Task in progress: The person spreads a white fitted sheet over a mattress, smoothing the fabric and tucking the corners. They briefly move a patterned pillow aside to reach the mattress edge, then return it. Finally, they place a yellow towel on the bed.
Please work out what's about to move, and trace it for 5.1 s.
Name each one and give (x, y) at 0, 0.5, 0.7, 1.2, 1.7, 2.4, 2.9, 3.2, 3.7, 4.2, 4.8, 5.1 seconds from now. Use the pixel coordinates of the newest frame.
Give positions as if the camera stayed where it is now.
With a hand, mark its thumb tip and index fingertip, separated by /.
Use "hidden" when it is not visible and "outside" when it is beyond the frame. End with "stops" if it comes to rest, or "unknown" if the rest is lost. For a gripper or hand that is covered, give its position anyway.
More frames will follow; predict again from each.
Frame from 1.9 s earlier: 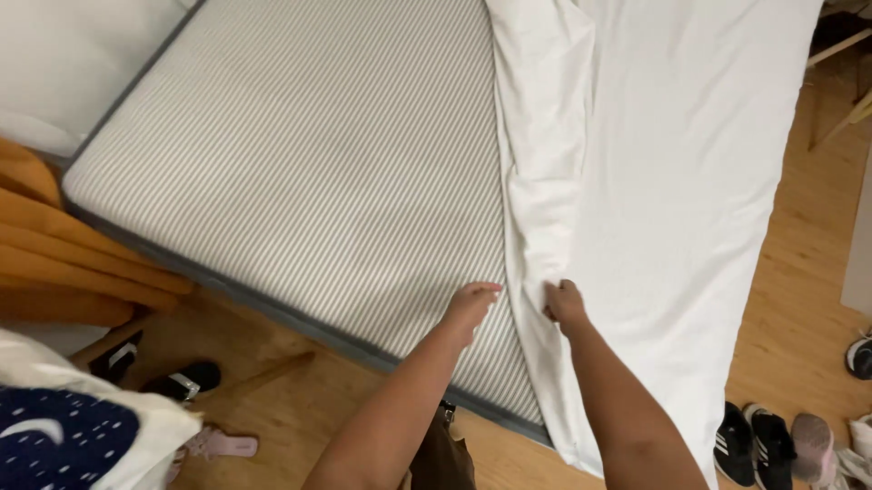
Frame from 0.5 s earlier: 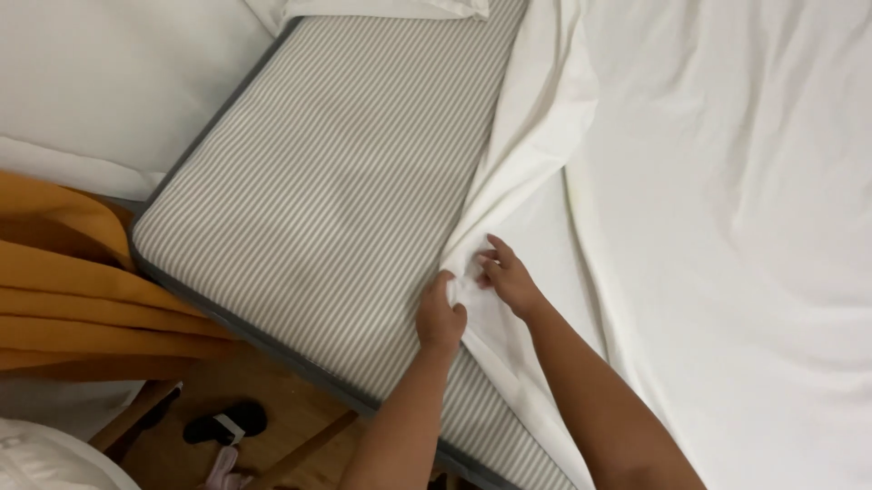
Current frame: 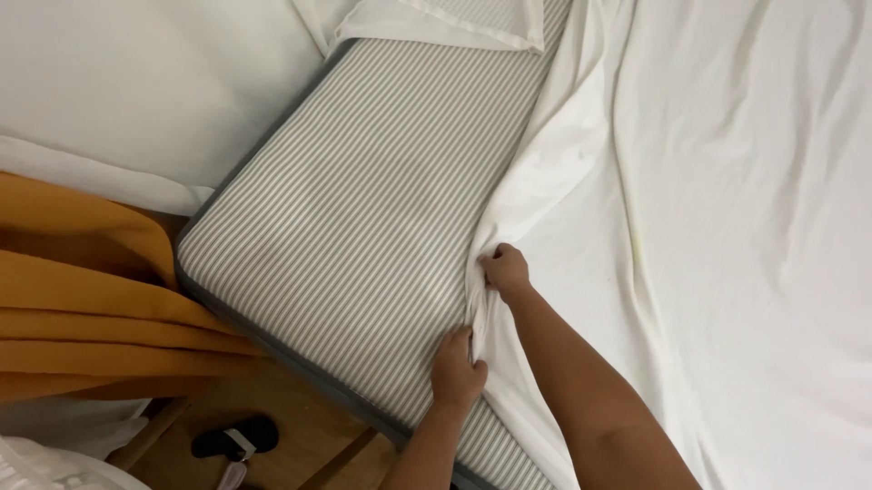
white fitted sheet: (688, 245) (701, 221) (712, 220) (706, 219) (690, 220) (626, 223) (626, 226) (619, 225) (596, 224) (590, 227) (623, 229) (623, 238)
left hand: (480, 360)/(467, 327) (484, 271)/(466, 243) (482, 258)/(475, 244) (480, 265)/(484, 246) (433, 240)/(415, 226) (362, 273)/(367, 268) (374, 284)/(366, 271) (367, 296)/(373, 293) (365, 294)/(373, 295) (380, 309)/(386, 304) (387, 308)/(379, 297) (384, 301)/(367, 296)
right hand: (482, 255)/(490, 262) (489, 232)/(509, 207) (479, 224)/(467, 198) (495, 200)/(497, 192) (425, 222)/(422, 221) (425, 238)/(413, 218) (437, 217)/(417, 197) (419, 231)/(409, 209) (424, 237)/(410, 214) (424, 241)/(406, 212) (407, 239)/(396, 225) (397, 248)/(389, 233)

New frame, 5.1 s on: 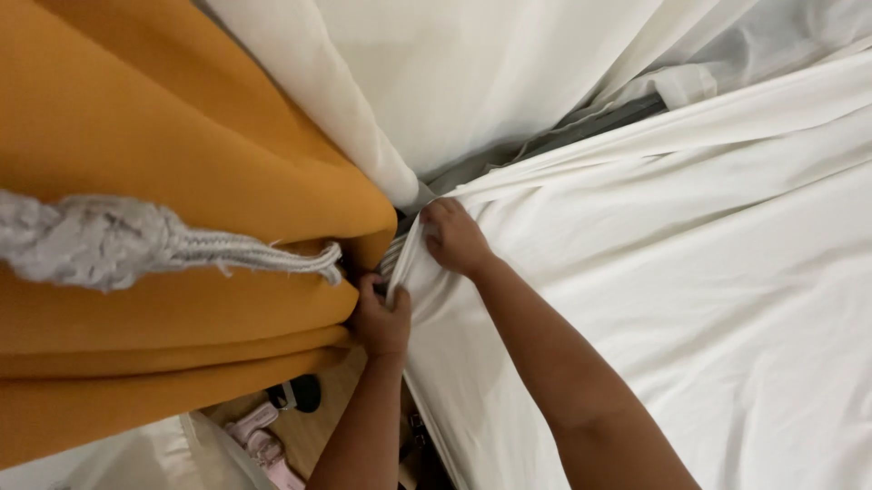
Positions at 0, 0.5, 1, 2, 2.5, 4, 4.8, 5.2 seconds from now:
white fitted sheet: (681, 272) (663, 268) (648, 270) (649, 271) (674, 293) (653, 313) (644, 298) (639, 296)
left hand: (401, 287)/(381, 278) (364, 279)/(359, 264) (358, 281)/(355, 265) (373, 268)/(360, 258) (409, 242)/(408, 231) (412, 248)/(406, 244) (361, 319)/(362, 307) (361, 330)/(358, 318)
right hand: (430, 233)/(425, 215) (410, 237)/(404, 224) (409, 234)/(397, 224) (413, 222)/(415, 219) (517, 191)/(527, 176) (491, 227)/(505, 231) (490, 220)/(503, 216) (485, 223)/(499, 207)

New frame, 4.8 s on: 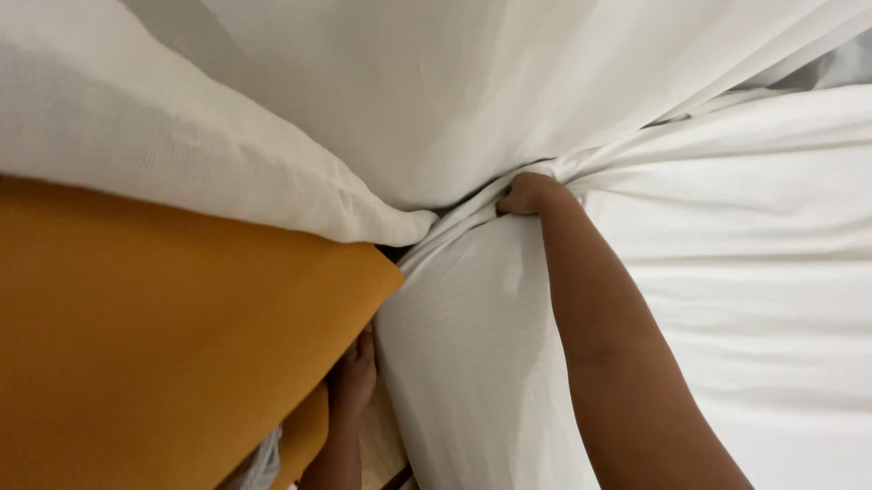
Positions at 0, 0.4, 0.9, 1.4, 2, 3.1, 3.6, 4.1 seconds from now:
white fitted sheet: (674, 286) (666, 283) (638, 271) (578, 225) (549, 212) (585, 229) (674, 264) (693, 269)
left hand: (366, 327)/(365, 312) (366, 338)/(361, 324) (348, 336)/(345, 324) (351, 331)/(332, 308) (338, 325)/(325, 308) (485, 395)/(442, 377) (585, 394)/(541, 383) (624, 432)/(579, 433)
right hand: (498, 209)/(510, 204) (492, 212)/(506, 194) (465, 207)/(466, 190) (403, 361)/(381, 328) (391, 412)/(375, 359) (557, 457)/(525, 433) (635, 487)/(607, 441) outside

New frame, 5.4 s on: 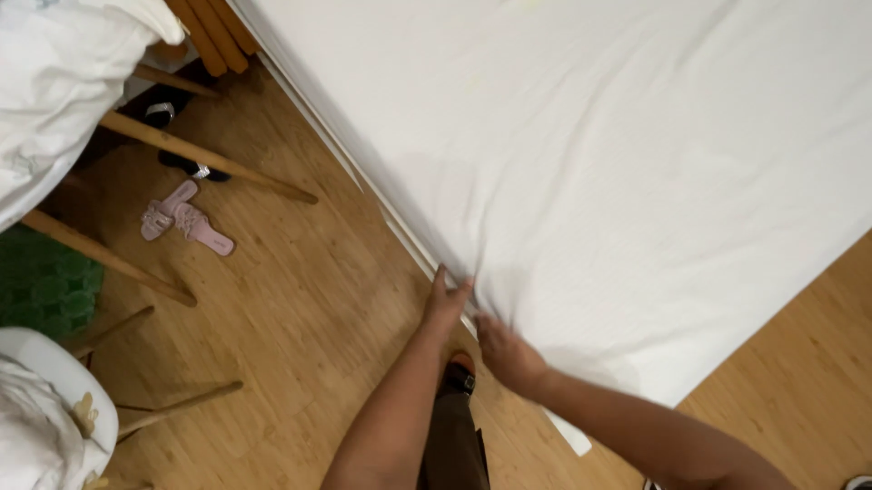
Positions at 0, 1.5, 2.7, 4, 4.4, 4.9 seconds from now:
white fitted sheet: (572, 157) (580, 98) (620, 86) (695, 47) (669, 28) (671, 2)
left hand: (474, 279)/(439, 266) (536, 289)/(491, 281) (559, 294)/(532, 258) (760, 254)/(717, 208) (722, 177)/(704, 131) (727, 141)/(700, 107)
right hand: (498, 366)/(490, 336) (561, 362)/(542, 347) (591, 344)/(562, 323) (770, 176)/(810, 156) (763, 129)/(777, 102) (799, 79)/(818, 56)

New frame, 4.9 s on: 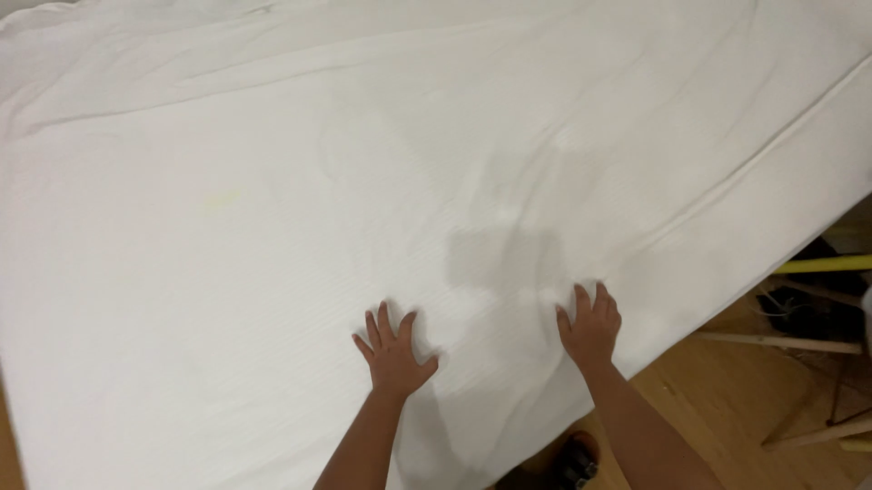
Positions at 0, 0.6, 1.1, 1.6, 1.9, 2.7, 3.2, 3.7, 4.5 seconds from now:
white fitted sheet: (381, 204) (477, 216) (508, 168) (515, 108) (531, 71) (564, 58) (588, 60) (571, 41) (540, 50)
left hand: (437, 363)/(411, 315) (594, 356)/(576, 311) (630, 263)/(613, 231) (597, 154)/(592, 135) (587, 115)/(570, 99) (648, 68)/(641, 49) (643, 57)/(634, 38) (626, 61)/(617, 48) (577, 85)/(575, 74)
right hand: (560, 309)/(581, 288) (608, 356)/(603, 325) (657, 248)/(666, 223) (639, 121)/(654, 100) (615, 98)/(624, 81) (686, 40)/(698, 36) (703, 33)/(703, 31) (713, 31)/(714, 41) (629, 36)/(645, 22)

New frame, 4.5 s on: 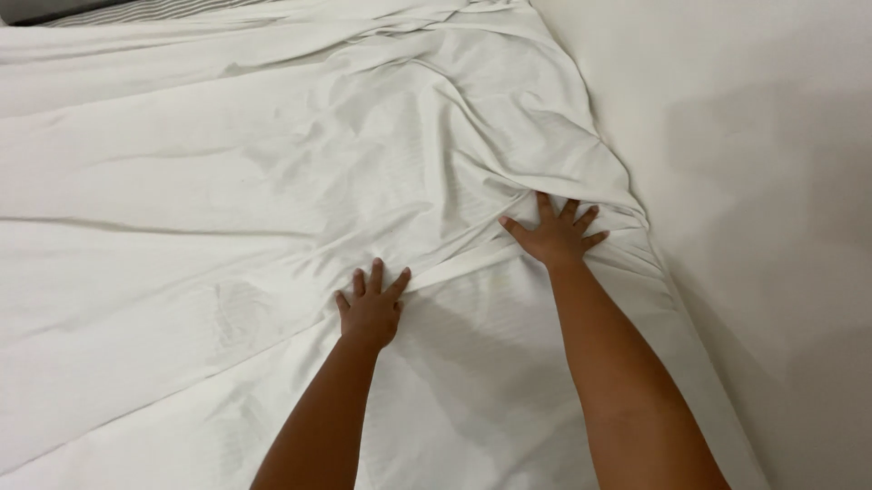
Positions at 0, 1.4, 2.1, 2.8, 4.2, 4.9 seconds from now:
white fitted sheet: (327, 245) (355, 292) (322, 282) (326, 259) (326, 216) (322, 209)
left hand: (400, 303)/(407, 272) (468, 261)/(434, 204) (456, 276)/(420, 217) (450, 278)/(415, 221) (451, 197)/(441, 149) (447, 205)/(437, 155)
right hand: (498, 223)/(541, 185) (536, 376)/(619, 352) (566, 381)/(603, 370) (533, 207)/(536, 187) (528, 109)/(519, 80) (520, 74)/(510, 63)

